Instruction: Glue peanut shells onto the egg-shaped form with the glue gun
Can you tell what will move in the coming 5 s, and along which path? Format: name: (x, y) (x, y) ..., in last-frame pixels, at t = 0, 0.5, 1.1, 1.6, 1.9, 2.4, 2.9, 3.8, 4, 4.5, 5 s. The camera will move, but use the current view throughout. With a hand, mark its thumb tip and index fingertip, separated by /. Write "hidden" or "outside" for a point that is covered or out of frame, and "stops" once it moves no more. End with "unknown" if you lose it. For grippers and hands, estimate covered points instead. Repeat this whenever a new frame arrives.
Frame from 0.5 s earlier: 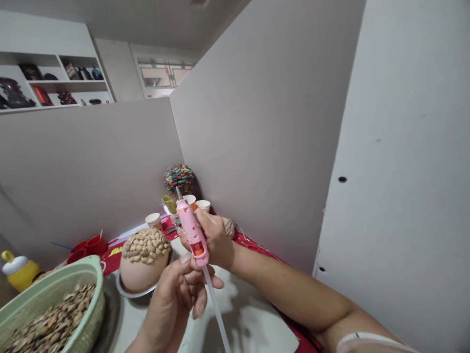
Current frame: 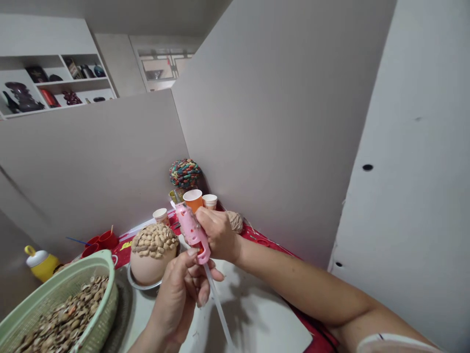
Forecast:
pink glue gun: (192, 231) (189, 232) (192, 221) (196, 220) (194, 224) (191, 227) (188, 230) (196, 215) (195, 216) (193, 214) (190, 235)
long translucent glue stick: (220, 308) (221, 307) (222, 301) (218, 306) (218, 306) (221, 307) (220, 308) (223, 304) (220, 302) (243, 293) (300, 268)
left hand: (199, 246)/(209, 263) (194, 247)/(207, 261) (200, 248)/(214, 255) (212, 255)/(217, 263) (192, 242)/(207, 254) (197, 242)/(206, 256) (192, 241)/(202, 255) (213, 252)/(218, 265) (212, 254)/(217, 267) (183, 239)/(190, 252) (183, 271)/(177, 259)
right hand: (192, 230)/(200, 234) (189, 230)/(194, 234) (193, 220)/(199, 225) (194, 221)/(202, 224) (195, 222)/(201, 228) (192, 225)/(197, 229) (190, 226)/(194, 230) (192, 219)/(200, 220) (193, 220)/(200, 222) (184, 226)/(197, 226) (181, 259)/(198, 248)

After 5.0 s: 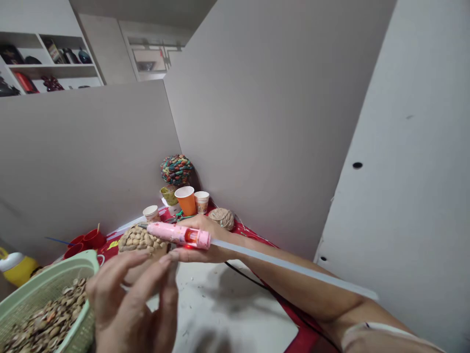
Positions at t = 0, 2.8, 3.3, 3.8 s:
pink glue gun: (180, 234) (177, 188) (180, 167) (168, 197)
long translucent glue stick: (292, 267) (231, 205) (239, 182) (195, 195)
right hand: (171, 260)/(188, 248) (163, 181)/(166, 198) (168, 158)/(171, 175) (155, 195)/(152, 202)

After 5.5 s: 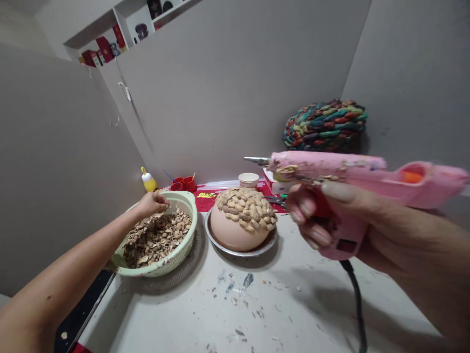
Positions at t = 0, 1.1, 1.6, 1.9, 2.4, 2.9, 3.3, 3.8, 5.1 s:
pink glue gun: (352, 181) (311, 235) (319, 244) (336, 236) (351, 179) (379, 227) (357, 271) (352, 282) (333, 285)
peanut shell: hidden (281, 251) (285, 261) (284, 266) (211, 209) (246, 219) (247, 228) (246, 226) (250, 227)
left hand: (172, 200)/(172, 199) (281, 250)/(271, 241) (284, 267)/(269, 261) (281, 276)/(268, 268) (210, 208)/(202, 196) (246, 224)/(237, 209) (245, 230)/(236, 212) (243, 227)/(237, 213) (250, 228)/(238, 210)
right hand: (315, 187)/(299, 209) (286, 250)/(260, 222) (295, 269)/(313, 273) (302, 250)/(328, 268) (327, 186)/(310, 168) (339, 241)/(289, 204) (330, 297)/(357, 289) (324, 305)/(345, 289) (311, 293)/(319, 281)

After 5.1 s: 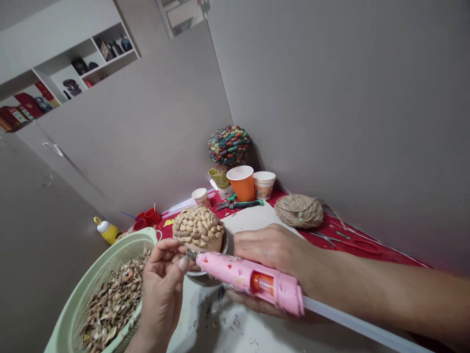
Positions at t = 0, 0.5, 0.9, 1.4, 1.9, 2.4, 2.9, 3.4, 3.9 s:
long translucent glue stick: (367, 329) (373, 326) (377, 327) (376, 329) (370, 331) (365, 329) (367, 331) (385, 330) (386, 329)
left hand: (187, 256)/(179, 243) (187, 257)/(179, 244) (187, 256)/(178, 242) (187, 256)/(177, 241) (187, 258)/(174, 244) stops
right hand: (235, 296)/(242, 280) (231, 289)/(242, 276) (230, 286)/(244, 276) (231, 287)/(245, 277) (233, 290)/(240, 277) (236, 289)/(247, 277) (241, 291)/(247, 280) (229, 285)/(247, 278) (230, 289)/(249, 280)

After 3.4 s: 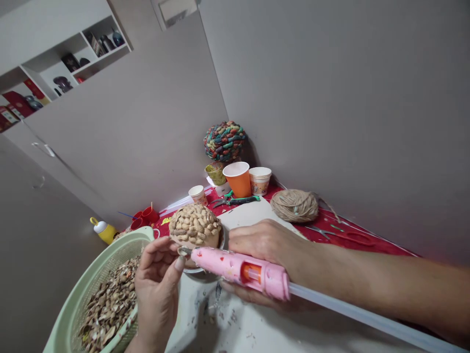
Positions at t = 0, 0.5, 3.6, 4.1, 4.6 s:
pink glue gun: (239, 270) (241, 271) (199, 188) stops
long translucent glue stick: (378, 321) (379, 319) (270, 214) (268, 216) (268, 219)
peanut shell: (183, 251) (185, 252) (199, 235) (199, 231) (201, 232)
left hand: (180, 256)/(168, 241) (182, 259)/(167, 242) (197, 240)/(191, 240) (196, 236)/(192, 236) (196, 241)/(197, 232)
right hand: (225, 281)/(243, 273) (226, 285)/(245, 276) (193, 199)/(196, 200) (194, 200)/(196, 200) (198, 205)/(201, 203)

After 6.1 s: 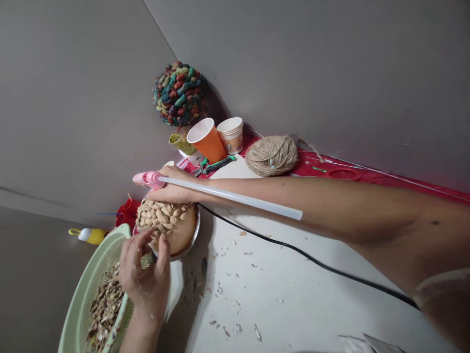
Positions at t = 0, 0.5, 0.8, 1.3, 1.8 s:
long translucent glue stick: (230, 196) (233, 200) (235, 201) (239, 200) (245, 201)
left hand: (162, 239)/(155, 231) (163, 238)/(159, 233) (162, 238)/(158, 233) (146, 246)/(120, 236) (157, 234)/(127, 220)

